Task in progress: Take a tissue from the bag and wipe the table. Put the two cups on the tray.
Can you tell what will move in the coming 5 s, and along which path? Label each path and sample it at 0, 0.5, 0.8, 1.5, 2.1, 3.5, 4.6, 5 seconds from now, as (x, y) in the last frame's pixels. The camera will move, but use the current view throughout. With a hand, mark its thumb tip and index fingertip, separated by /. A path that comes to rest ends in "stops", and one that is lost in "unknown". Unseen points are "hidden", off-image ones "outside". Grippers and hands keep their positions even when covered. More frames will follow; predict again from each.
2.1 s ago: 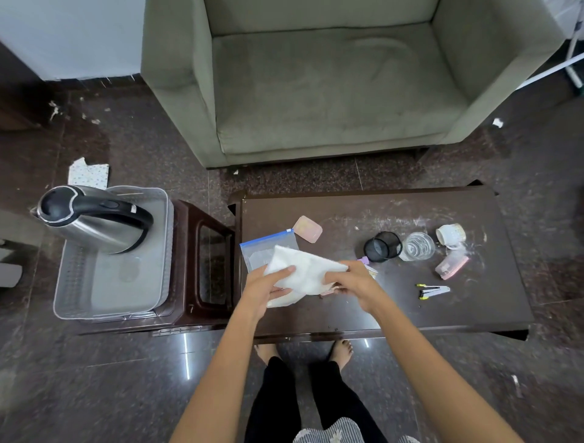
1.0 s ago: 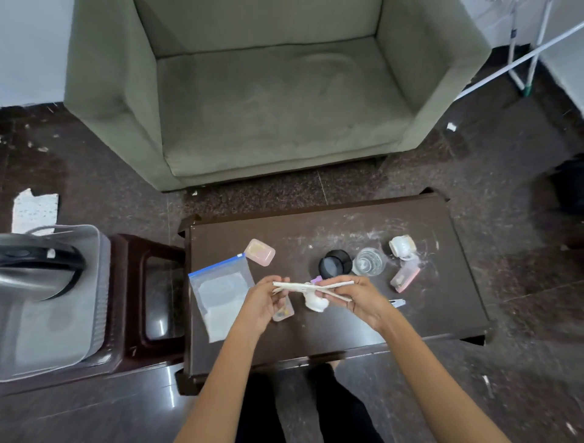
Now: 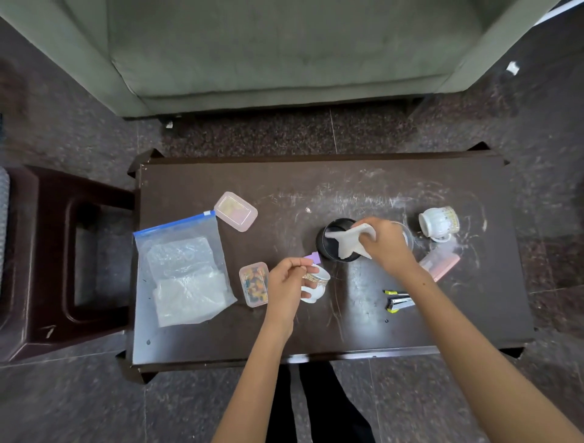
white patterned cup: (315, 283) (315, 283) (315, 283) (305, 285) (392, 297) (424, 250) outside outside
white patterned cup: (439, 223) (439, 223) (439, 223) (439, 223) (439, 223) (442, 221) outside outside
left hand: (301, 272)/(312, 267) (299, 279)/(312, 274) (296, 281)/(309, 276) (275, 302)/(283, 297) (383, 293)/(373, 291) (420, 260)/(406, 279) outside outside
right hand: (368, 234)/(351, 229) (366, 231)/(372, 219) (373, 230)/(372, 218) (310, 297)/(306, 274) (405, 326)/(398, 319) (447, 234)/(442, 225) (3, 273)/outside outside

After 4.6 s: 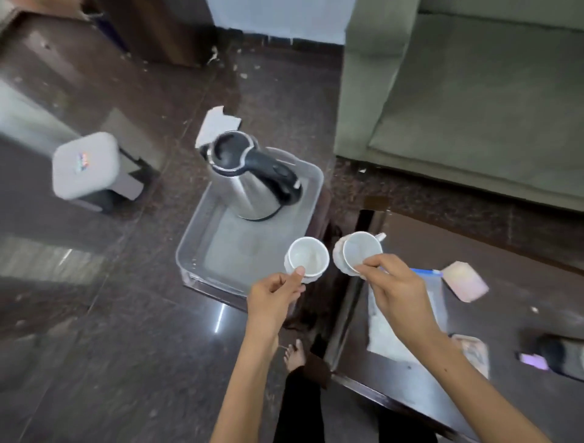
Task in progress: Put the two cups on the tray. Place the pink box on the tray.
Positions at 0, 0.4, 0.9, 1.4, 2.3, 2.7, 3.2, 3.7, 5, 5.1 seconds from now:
white patterned cup: (308, 258) (224, 235) (226, 238) (227, 238) (225, 236) (222, 235) (220, 232) stops
white patterned cup: (359, 253) (267, 230) (257, 234) (262, 239) (256, 245) (253, 238) stops
clear zip bag of tissues: (415, 306) (415, 306) (415, 306) (415, 306) (415, 306) (415, 306) (415, 306) (415, 306) (415, 306) (400, 312)
left hand: (301, 269)/(302, 289) (221, 238)/(211, 257) (217, 243)/(213, 244) (212, 238)/(230, 222) (230, 249)/(225, 222) (233, 245)/(219, 221) (231, 242)/(215, 220) (228, 242)/(214, 219) (368, 320)/(370, 306) (368, 321)/(373, 313)
right hand: (376, 280)/(359, 268) (286, 252)/(270, 243) (262, 248)/(261, 243) (275, 232)/(280, 228) (264, 238)/(272, 227) (259, 233)/(263, 220) (260, 238)/(260, 242) (258, 235)/(259, 237) (438, 328)/(435, 322) (442, 328)/(435, 322)

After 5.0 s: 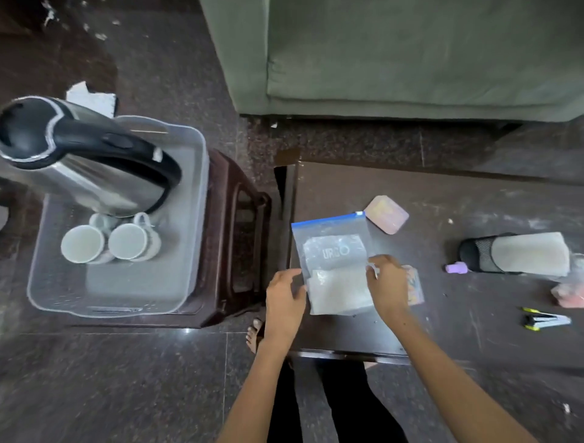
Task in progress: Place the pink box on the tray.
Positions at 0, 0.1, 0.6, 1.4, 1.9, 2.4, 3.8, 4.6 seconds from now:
clear zip bag of tissues: (334, 264) (337, 265) (345, 273) (343, 288) (335, 263) (207, 184) (186, 184) (190, 185)
left hand: (302, 287)/(302, 272) (305, 287)/(309, 277) (307, 284)/(316, 274) (312, 286)/(318, 278) (302, 258)/(304, 233) (159, 235)/(161, 220) (166, 216)/(168, 211) (336, 272)/(341, 267)
right hand: (373, 270)/(370, 264) (377, 268)/(371, 264) (372, 275)/(366, 261) (381, 282)/(376, 277) (349, 258)/(347, 249) (208, 181)/(207, 156) (198, 156)/(205, 159) (392, 262)/(390, 253)

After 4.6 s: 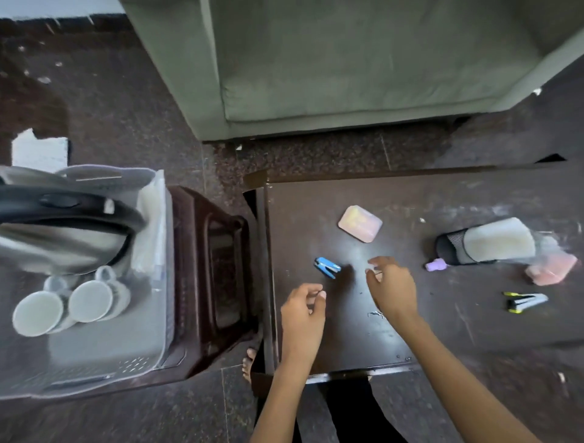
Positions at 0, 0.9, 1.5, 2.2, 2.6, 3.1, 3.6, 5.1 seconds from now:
small pink-lidded box: (360, 224) (377, 265) (365, 298) (347, 305) (292, 312) (43, 370) (8, 380) (17, 360)
small pink-lidded box with colorful contents: (391, 291) (391, 291) (395, 291) (394, 284) (358, 286) (129, 319) (122, 344) (97, 353)
left hand: (320, 293)/(323, 287) (355, 295)/(348, 284) (358, 295)/(343, 287) (333, 304)/(326, 296) (276, 315)/(277, 307) (32, 373)/(33, 366) (20, 364)/(20, 367) (73, 356)/(47, 352)
right hand: (373, 271)/(371, 262) (394, 270)/(383, 262) (399, 300)/(404, 296) (412, 270)/(389, 280) (376, 251)/(341, 272) (139, 293)/(147, 310) (147, 319)/(147, 319) (131, 319)/(134, 316)

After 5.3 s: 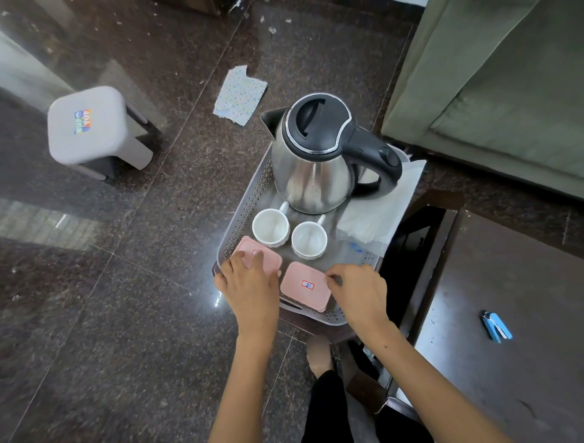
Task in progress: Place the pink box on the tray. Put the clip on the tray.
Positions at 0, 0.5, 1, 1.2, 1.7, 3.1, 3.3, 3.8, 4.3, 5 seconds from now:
small pink-lidded box: outside outside outside outside outside outside outside (408, 321) (267, 260) (252, 258)
white and yellow stapler: outside outside outside outside outside outside outside (486, 325) (344, 259) (341, 266)
left hand: (271, 275)/(258, 259) (388, 293)/(383, 279) outside outside outside outside outside (398, 326)/(390, 321) (255, 253)/(249, 251) (272, 277)/(263, 259)
right hand: (331, 272)/(325, 272) (417, 289)/(414, 287) outside outside outside outside outside (475, 346)/(487, 312) (337, 278)/(342, 246) (338, 285)/(336, 253)

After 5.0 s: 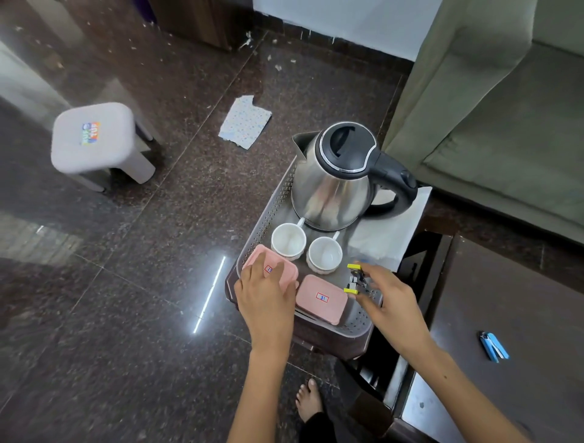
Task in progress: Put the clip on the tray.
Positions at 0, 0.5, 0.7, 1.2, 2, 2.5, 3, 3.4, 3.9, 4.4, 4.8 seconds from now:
small pink-lidded box with colorful contents: (322, 299) (322, 299) (322, 299) (322, 299) (328, 294) (318, 294) (309, 294) (309, 294) (309, 294) hidden hidden
small blue stapler: (494, 346) (494, 346) (494, 346) (494, 346) (494, 346) (494, 346) (494, 346) (492, 347) (491, 349) outside outside
left hand: (289, 288)/(281, 270) (286, 299)/(278, 272) (287, 302)/(277, 273) (297, 291)/(285, 269) (334, 308)/(329, 294) (339, 331)/(333, 332) (344, 312)/(342, 307) (477, 349)/(473, 338) (529, 388)/(533, 371) outside outside
right hand: (355, 296)/(354, 266) (361, 302)/(358, 271) (359, 303)/(356, 272) (364, 302)/(357, 272) (372, 286)/(362, 291) (346, 293)/(335, 285) (356, 298)/(346, 290) (497, 345)/(486, 337) (493, 356)/(500, 348) outside outside

